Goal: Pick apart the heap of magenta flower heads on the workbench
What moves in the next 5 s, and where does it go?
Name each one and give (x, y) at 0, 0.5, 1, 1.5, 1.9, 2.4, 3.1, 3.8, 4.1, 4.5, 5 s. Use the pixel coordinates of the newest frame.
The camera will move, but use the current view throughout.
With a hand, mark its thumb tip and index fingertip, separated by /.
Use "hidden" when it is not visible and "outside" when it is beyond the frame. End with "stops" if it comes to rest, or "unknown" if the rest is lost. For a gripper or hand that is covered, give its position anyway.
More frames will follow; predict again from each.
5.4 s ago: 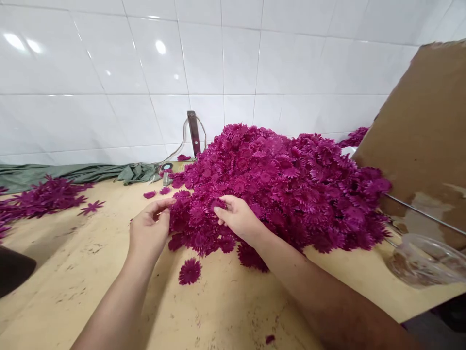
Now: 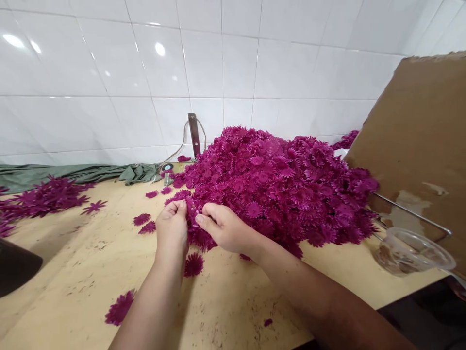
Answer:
stack of magenta flower heads: (193, 214) (213, 213) (208, 219) (233, 247) (235, 231) (231, 231) (220, 238) outside (240, 245) (239, 238) (232, 240)
left hand: (191, 200)/(183, 207) (212, 204)/(205, 213) (197, 200)/(188, 210) (186, 203)/(185, 207) (230, 239)/(223, 229) (233, 246)/(229, 220) (215, 233)/(211, 233) (180, 204)/(177, 210) (183, 197)/(181, 191) (237, 251)/(227, 238) (229, 246)/(229, 235)
right hand: (194, 218)/(209, 224) (214, 206)/(222, 219) (201, 241)/(216, 261) (228, 239)/(229, 247) (234, 217)/(250, 234) (228, 228)/(240, 243) (216, 235)/(233, 253) (231, 315)/(261, 346) (241, 240)/(236, 240) (240, 229)/(255, 247) (228, 243)/(232, 253)

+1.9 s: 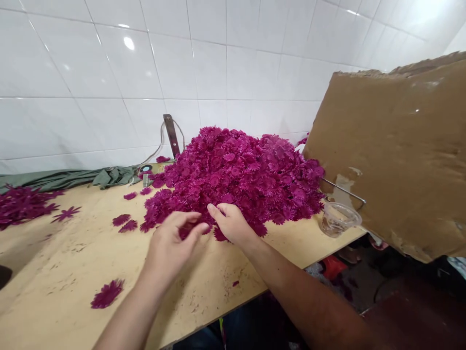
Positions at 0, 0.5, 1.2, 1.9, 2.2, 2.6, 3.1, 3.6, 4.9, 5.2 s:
stack of magenta flower heads: (208, 217) (204, 216) (194, 222) (186, 304) (211, 226) (212, 222) (206, 224) (195, 219) (209, 225) (216, 222)
left hand: (203, 222)/(199, 217) (204, 226)/(202, 207) (189, 218)/(187, 220) (159, 199)/(155, 203) (160, 192)/(158, 187) (207, 230)/(202, 223) (202, 228)/(204, 221) (196, 214)/(191, 220) (163, 200)/(162, 200) (176, 208)/(177, 206)
right hand: (207, 205)/(222, 218) (202, 214)/(212, 225) (189, 219)/(206, 233) (195, 266)/(216, 281) (211, 221)/(208, 222) (213, 215)/(225, 227) (203, 227)/(206, 234) (194, 223)/(209, 231) (211, 224)/(208, 223) (211, 216)/(227, 226)

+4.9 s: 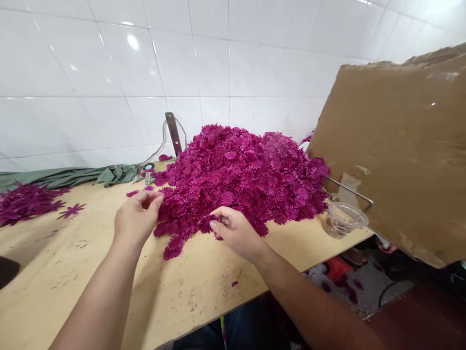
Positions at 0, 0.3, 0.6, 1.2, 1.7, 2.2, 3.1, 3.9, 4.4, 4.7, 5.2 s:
stack of magenta flower heads: (210, 224) (216, 220) (209, 223) (195, 222) (218, 231) (209, 219) (185, 228) (195, 226) (185, 247) (198, 228) (207, 223)
left hand: (164, 197)/(163, 198) (176, 205)/(178, 203) (212, 228)/(209, 225) (195, 205)/(189, 210) (159, 192)/(152, 191) (206, 224)/(201, 219) (186, 216)/(179, 224) (200, 227)/(197, 225) (133, 209)/(129, 214) (159, 215)/(164, 210) (205, 225)/(206, 223)
right hand: (211, 222)/(209, 221) (212, 214)/(227, 225) (202, 215)/(214, 230) (201, 226)/(212, 239) (215, 230)/(223, 242) (209, 222)/(211, 226) (188, 236)/(203, 244) (193, 234)/(207, 240) (181, 249)/(187, 256) (198, 228)/(200, 228) (202, 211)/(215, 225)

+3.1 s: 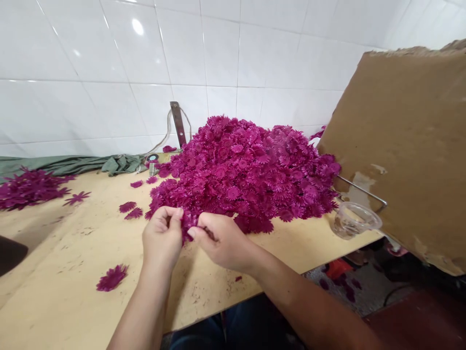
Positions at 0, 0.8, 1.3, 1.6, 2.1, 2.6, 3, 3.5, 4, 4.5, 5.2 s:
stack of magenta flower heads: (188, 223) (198, 220) (188, 241) (201, 223) (211, 218) (193, 233) (212, 207) (205, 206) (179, 220) (212, 219) (188, 230)
left hand: (189, 210)/(182, 218) (204, 222)/(200, 220) (135, 201)/(130, 205) (161, 208)/(166, 202) (209, 220)/(209, 218) (136, 190)/(135, 194) (185, 206)/(189, 199) (206, 221)/(206, 211) (158, 189)/(156, 196) (160, 197)/(159, 194) (174, 221)/(173, 227)
right hand: (191, 230)/(207, 239) (196, 229)/(210, 235) (184, 244)/(190, 251) (201, 223)/(203, 223) (205, 205)/(219, 221) (195, 252)/(200, 247) (208, 218)/(209, 209) (204, 212)/(213, 219) (173, 239)/(186, 251) (208, 218)/(225, 225) (188, 248)/(207, 255)

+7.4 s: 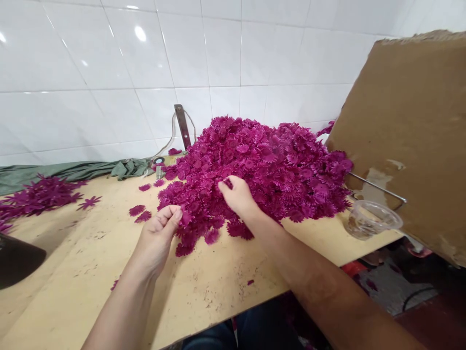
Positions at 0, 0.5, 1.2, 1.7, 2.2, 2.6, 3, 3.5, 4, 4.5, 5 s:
stack of magenta flower heads: (226, 185) (218, 199) (203, 202) (208, 214) (216, 209) (219, 215) (203, 206) (224, 223) (219, 218) (218, 219) (208, 235)
left hand: (190, 210)/(182, 219) (192, 211)/(192, 207) (202, 202)/(201, 201) (170, 201)/(170, 191) (216, 215)/(218, 209) (224, 217)/(219, 217) (199, 198)/(199, 199) (161, 203)/(160, 192) (209, 221)/(207, 218) (221, 225)/(220, 220) (155, 205)/(160, 211)
right hand: (218, 185)/(221, 192) (211, 200)/(213, 206) (200, 205)/(215, 212) (207, 215)/(210, 218) (215, 210)/(226, 222) (213, 198)/(215, 221) (205, 211)/(223, 226) (225, 219)/(229, 223) (220, 209)/(233, 224) (213, 212)/(226, 228) (205, 242)/(221, 260)

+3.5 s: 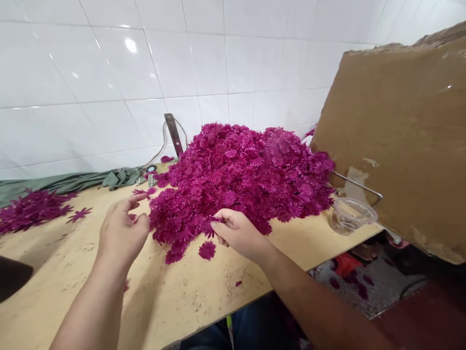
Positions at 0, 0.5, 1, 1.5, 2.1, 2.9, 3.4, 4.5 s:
stack of magenta flower heads: (210, 227) (206, 223) (204, 224) (191, 239) (205, 226) (140, 233) (198, 236) (189, 228)
left hand: (148, 212)/(148, 201) (195, 227)/(195, 224) (207, 229)/(207, 224) (143, 214)/(148, 220) (194, 235)/(195, 230) (148, 224)/(141, 232) (203, 243)/(196, 233) (188, 225)/(188, 234)
right hand: (211, 223)/(215, 227) (207, 214)/(220, 228) (199, 218)/(213, 232) (188, 247)/(203, 263) (199, 233)/(213, 238) (197, 244)/(208, 257) (203, 220)/(207, 237) (196, 219)/(200, 226)

